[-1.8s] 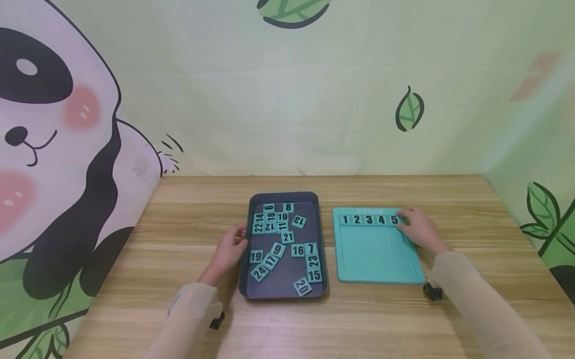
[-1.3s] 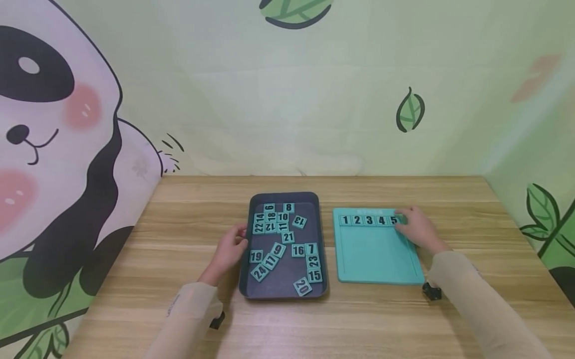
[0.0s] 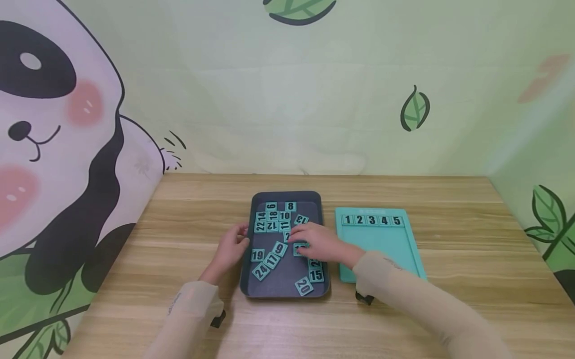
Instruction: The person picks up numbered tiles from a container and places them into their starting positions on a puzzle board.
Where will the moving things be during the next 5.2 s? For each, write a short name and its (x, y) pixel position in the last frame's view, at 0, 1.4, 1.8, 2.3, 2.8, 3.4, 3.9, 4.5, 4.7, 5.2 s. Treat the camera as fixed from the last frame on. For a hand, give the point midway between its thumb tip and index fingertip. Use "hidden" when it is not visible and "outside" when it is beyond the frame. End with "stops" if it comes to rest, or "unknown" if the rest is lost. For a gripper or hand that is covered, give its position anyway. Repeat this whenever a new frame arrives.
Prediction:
teal number 6 tile: (279, 249) (284, 263) (285, 262) (284, 266) (292, 252) (325, 227) (350, 228) stops
right hand: (289, 241) (282, 255) (279, 257) (280, 258) (288, 246) (319, 224) (340, 225) (340, 228) (340, 226) (336, 222)

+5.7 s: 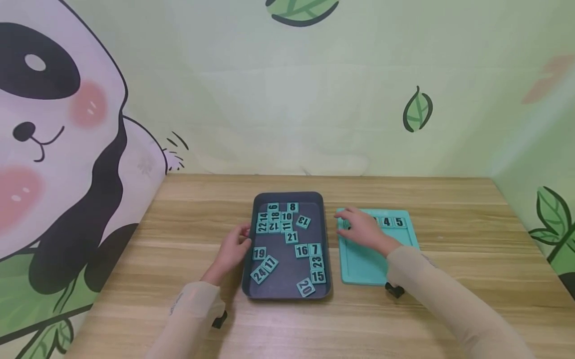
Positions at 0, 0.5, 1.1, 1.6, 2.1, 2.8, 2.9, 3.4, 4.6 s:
teal number 7 tile: (315, 249) (315, 249) (316, 250) (314, 246) (314, 244) (345, 220) (351, 221) (365, 232) hidden
right hand: (328, 220) (315, 227) (307, 244) (306, 242) (305, 238) (335, 218) (341, 219) (354, 227) (328, 215)

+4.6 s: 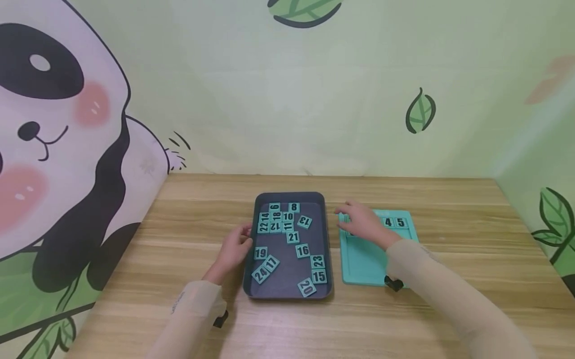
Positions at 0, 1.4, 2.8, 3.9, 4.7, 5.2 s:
teal number 8 tile: (294, 206) (294, 208) (303, 215) (373, 226) (379, 233) (378, 232)
right hand: (329, 215) (292, 209) (298, 212) (362, 224) (368, 229) (363, 221)

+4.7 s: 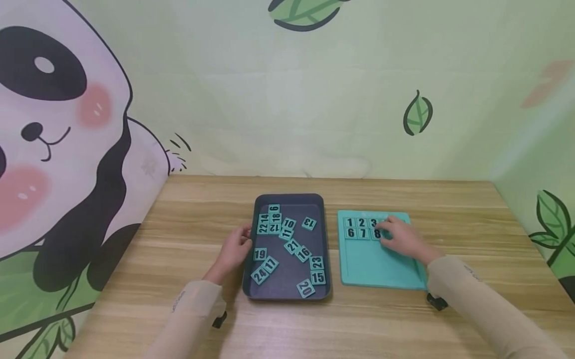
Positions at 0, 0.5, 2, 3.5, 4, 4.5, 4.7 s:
teal number 9 tile: (274, 208) (274, 208) (274, 208) (276, 217) (280, 224) stops
right hand: (367, 230) (361, 222) (295, 207) (275, 224) (279, 225) (277, 225) (275, 222)

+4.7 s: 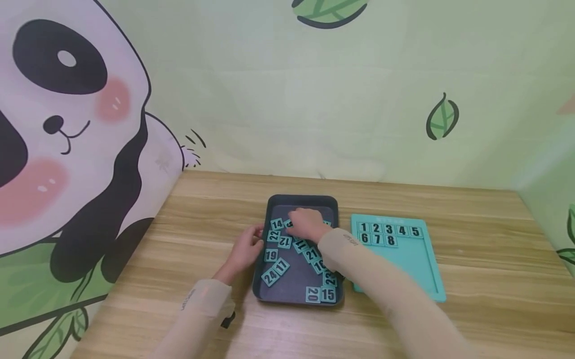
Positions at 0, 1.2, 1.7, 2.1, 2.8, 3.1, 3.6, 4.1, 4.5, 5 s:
teal number 9 tile: (289, 223) (300, 229) (330, 228) (363, 229) (408, 237) (409, 241) (405, 241) stops
right hand: (287, 223) (295, 227) (323, 224) (354, 225) (395, 234) (396, 236) (391, 235) (369, 228) (346, 229) (328, 237)

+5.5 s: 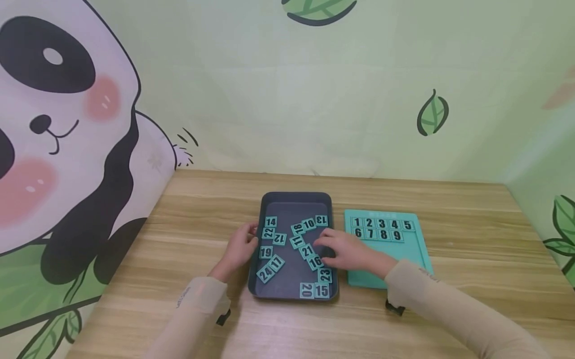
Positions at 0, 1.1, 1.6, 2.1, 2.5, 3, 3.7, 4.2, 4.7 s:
teal number 10 tile: (309, 223) (309, 225) (310, 226) (316, 225) (348, 227) (392, 228) (411, 237) (411, 236) hidden
right hand: (312, 248) (301, 223) (303, 221) (309, 221) (338, 223) (378, 224) (397, 232) (395, 231) (367, 225)

